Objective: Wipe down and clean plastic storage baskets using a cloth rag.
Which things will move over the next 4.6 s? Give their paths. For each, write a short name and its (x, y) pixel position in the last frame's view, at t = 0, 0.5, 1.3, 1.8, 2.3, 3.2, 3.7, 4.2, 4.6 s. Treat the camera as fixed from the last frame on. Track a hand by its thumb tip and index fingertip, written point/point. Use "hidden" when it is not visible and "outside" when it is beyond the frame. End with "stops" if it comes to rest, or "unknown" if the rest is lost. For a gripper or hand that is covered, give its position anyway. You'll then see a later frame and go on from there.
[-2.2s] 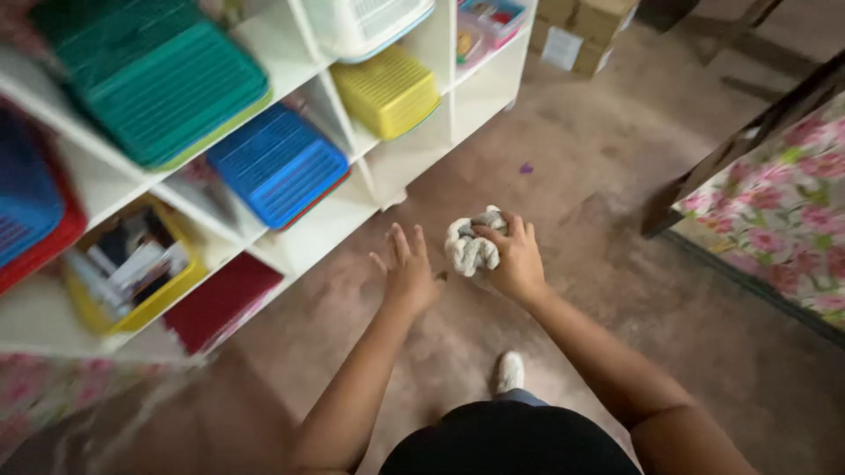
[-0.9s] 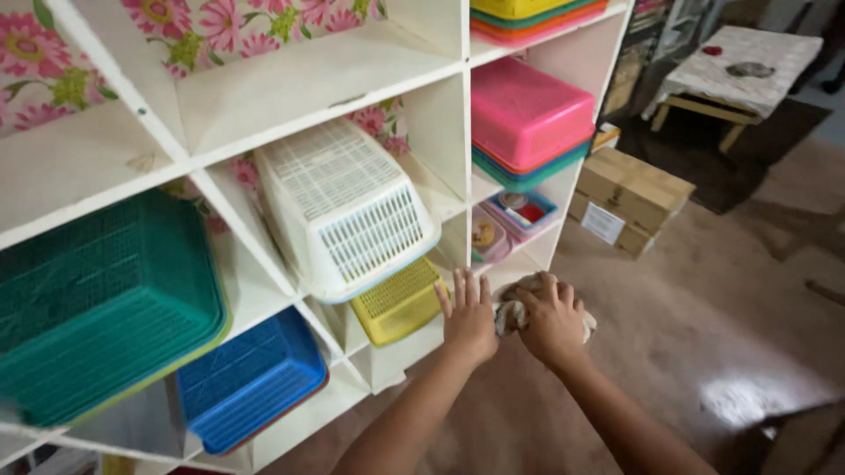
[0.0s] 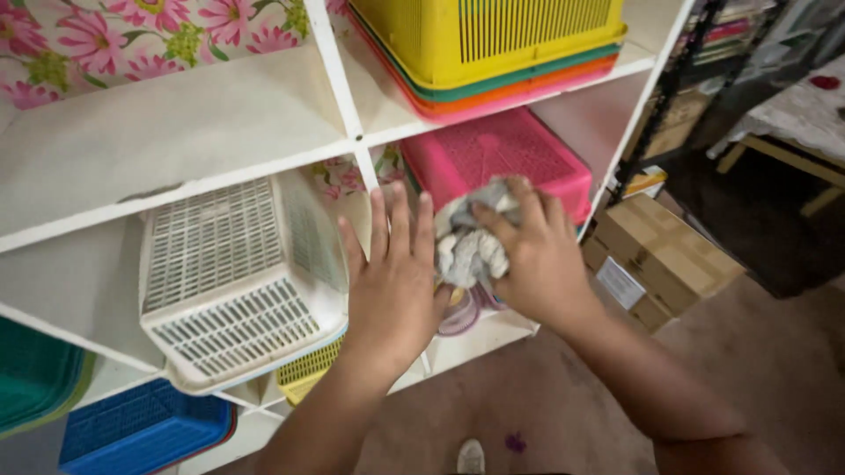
grey-white cloth rag: (475, 240) (456, 143) (465, 142) (470, 131) (479, 118) (489, 95) (500, 94) (509, 95) (505, 136)
yellow perforated plastic basket: (486, 29) (486, 29) outside outside outside outside outside outside (595, 19)
left hand: (449, 294)/(423, 197) (400, 167)/(405, 96) (397, 119)/(384, 100) (414, 114)/(392, 101) (408, 81)/(402, 76) (442, 43)/outside unknown
right hand: (493, 272)/(475, 207) (463, 179)/(443, 99) (477, 161)/(469, 90) (469, 153)/(464, 92) (472, 132)/(466, 73) (477, 82)/(477, 43) (502, 72)/(498, 40) (516, 87)/(517, 67) (506, 108)/(499, 111)

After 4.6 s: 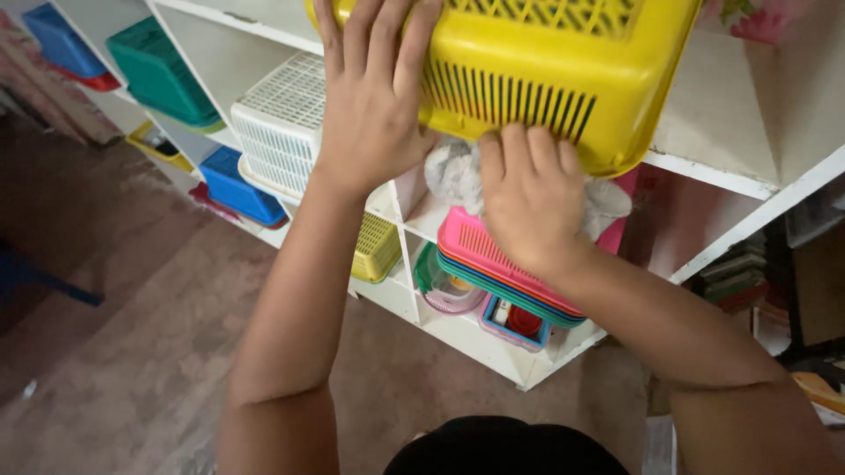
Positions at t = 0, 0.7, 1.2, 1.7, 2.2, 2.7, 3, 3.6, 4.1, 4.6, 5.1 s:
grey-white cloth rag: (475, 182) (369, 290) (178, 373) (69, 385) (1, 398) outside outside outside outside outside outside
yellow perforated plastic basket: (515, 59) (399, 136) (124, 238) outside outside outside outside outside outside outside outside
left hand: (457, 94)/(431, 0) (320, 208)/(299, 169) (89, 323)/(38, 289) outside outside outside outside outside outside outside outside
right hand: (495, 145)/(492, 144) (375, 270)/(372, 244) (180, 345)/(181, 325) (60, 352)/(62, 343) (10, 411)/outside outside outside outside outside outside outside

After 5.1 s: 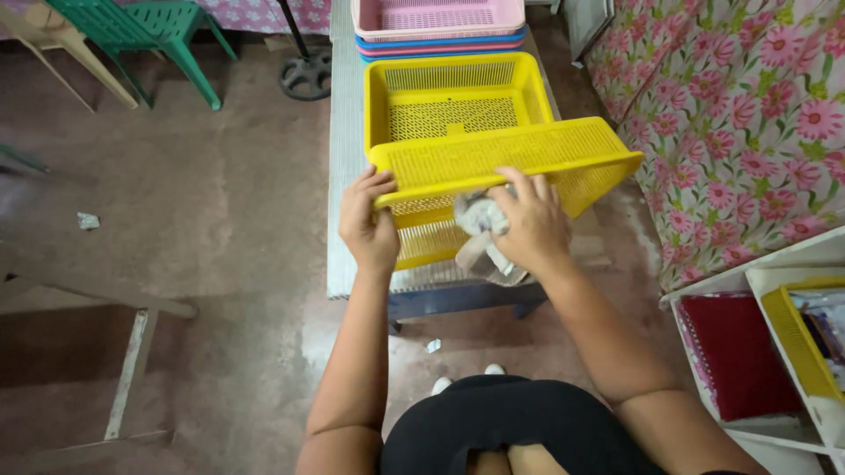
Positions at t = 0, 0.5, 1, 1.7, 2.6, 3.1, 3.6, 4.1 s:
grey-white cloth rag: (486, 235) (539, 196) (550, 193) (530, 215) (469, 225) (493, 208) (508, 192) (454, 197)
yellow perforated plastic basket: (491, 185) (465, 185) (471, 207) (471, 236) (473, 236) (468, 232) stops
left hand: (384, 190)/(395, 187) (346, 198)/(337, 181) (355, 216)/(349, 225) (386, 240)/(370, 224) (440, 284)/(417, 238) (435, 275)/(411, 225) (432, 268)/(411, 218) (433, 267)/(412, 219)
right hand: (500, 226)/(493, 194) (539, 195)/(537, 166) (543, 182)/(546, 157) (492, 208)/(502, 177) (452, 230)/(439, 222) (475, 215)/(477, 201) (498, 208)/(502, 184) (435, 196)/(428, 197)

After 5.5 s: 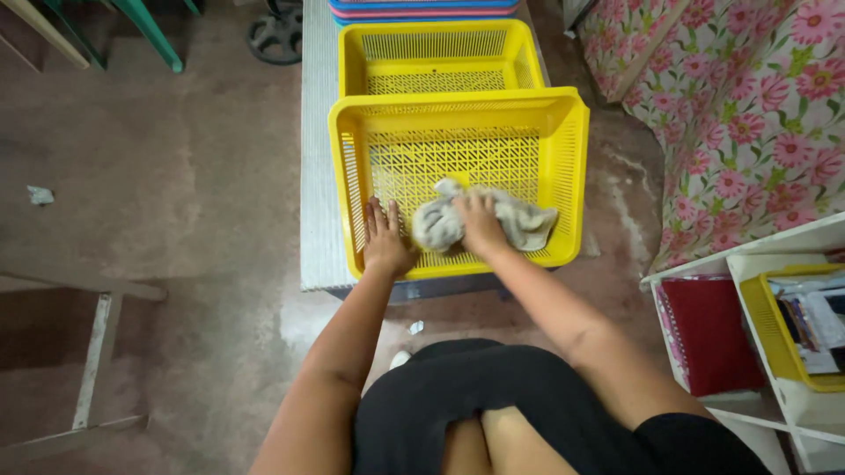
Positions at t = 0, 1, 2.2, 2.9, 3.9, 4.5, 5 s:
grey-white cloth rag: (478, 218) (449, 204) (432, 166) (428, 209) (513, 223) (523, 236) (497, 256)
yellow perforated plastic basket: (459, 182) (460, 187) (467, 190) (459, 178) (467, 190) (469, 195) (475, 209)
left hand: (421, 255)/(391, 205) (425, 254)/(397, 215) (414, 262)/(404, 269) (422, 276)/(412, 273) (428, 289)/(416, 268) (430, 290)/(419, 263) (431, 289)/(438, 272)
right hand: (472, 228)/(460, 202) (433, 198)/(430, 194) (404, 181)/(390, 148) (398, 237)/(399, 240) (480, 250)/(477, 249) (513, 246)/(510, 240) (481, 266)/(470, 253)

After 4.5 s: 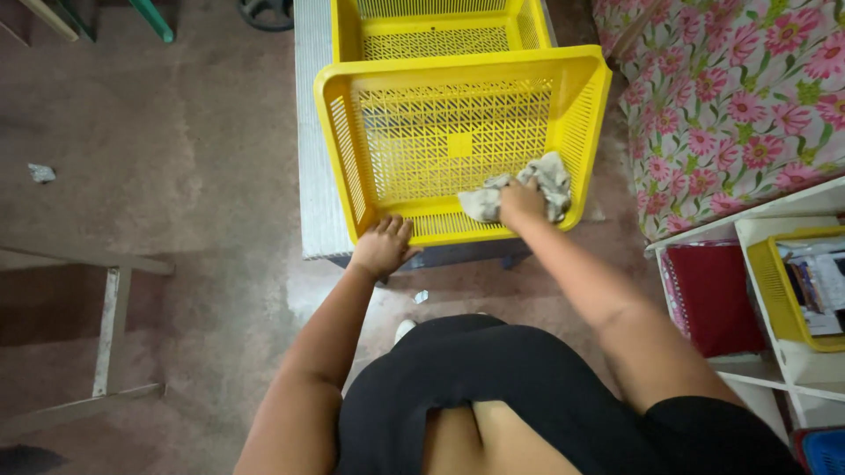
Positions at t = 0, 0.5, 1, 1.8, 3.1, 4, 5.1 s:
grey-white cloth rag: (518, 193) (490, 212) (511, 204) (504, 174) (495, 202) (472, 193) (483, 189)
yellow perforated plastic basket: (461, 148) (468, 163) (450, 157) (437, 173) (430, 164) (430, 160) (428, 157)
left hand: (422, 247)/(410, 220) (423, 247)/(430, 230) (415, 259)/(429, 230) (462, 255)/(471, 245) (462, 244)/(464, 228) (461, 242)/(452, 238) (462, 235)/(459, 227)
right hand: (506, 203)/(504, 198) (474, 224)/(463, 210) (510, 220)/(502, 203) (501, 173)/(496, 153) (486, 218)/(499, 200) (440, 210)/(459, 205) (468, 207)/(477, 193)

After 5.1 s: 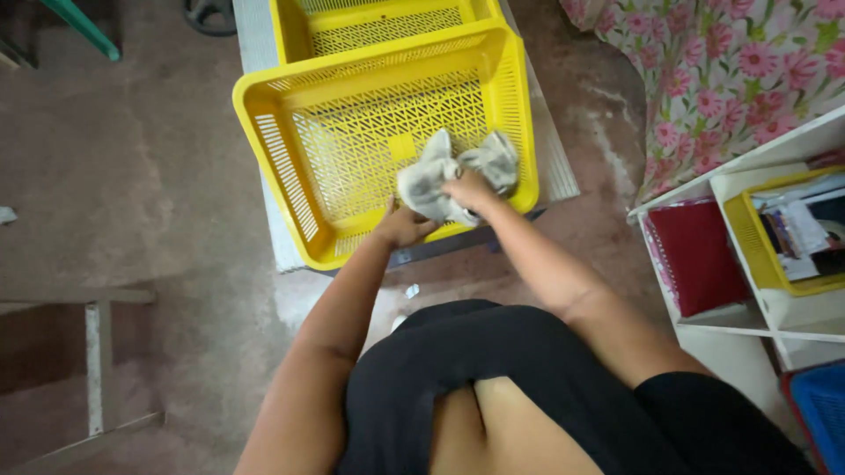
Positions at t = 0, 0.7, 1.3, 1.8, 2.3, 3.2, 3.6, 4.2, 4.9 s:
grey-white cloth rag: (456, 174) (420, 165) (505, 139) (418, 155) (433, 160) (427, 184) (428, 193) (428, 190) (414, 197)
yellow perforated plastic basket: (396, 148) (396, 148) (433, 138) (447, 133) (452, 146) (476, 165) (444, 148) (439, 138) (420, 150)
left hand: (440, 223)/(437, 215) (438, 223)/(435, 219) (411, 235)/(393, 229) (421, 238)/(397, 226) (383, 216)/(379, 210) (353, 209)/(338, 186) (352, 208)/(321, 185) (342, 213)/(312, 184) (322, 223)/(296, 190)
right hand: (442, 194)/(450, 178) (417, 197)/(408, 171) (511, 163)/(511, 142) (390, 194)/(389, 171) (397, 153)/(409, 145) (360, 135)/(360, 103) (360, 199)/(348, 184) (362, 256)/(355, 236) (396, 184)/(389, 182)

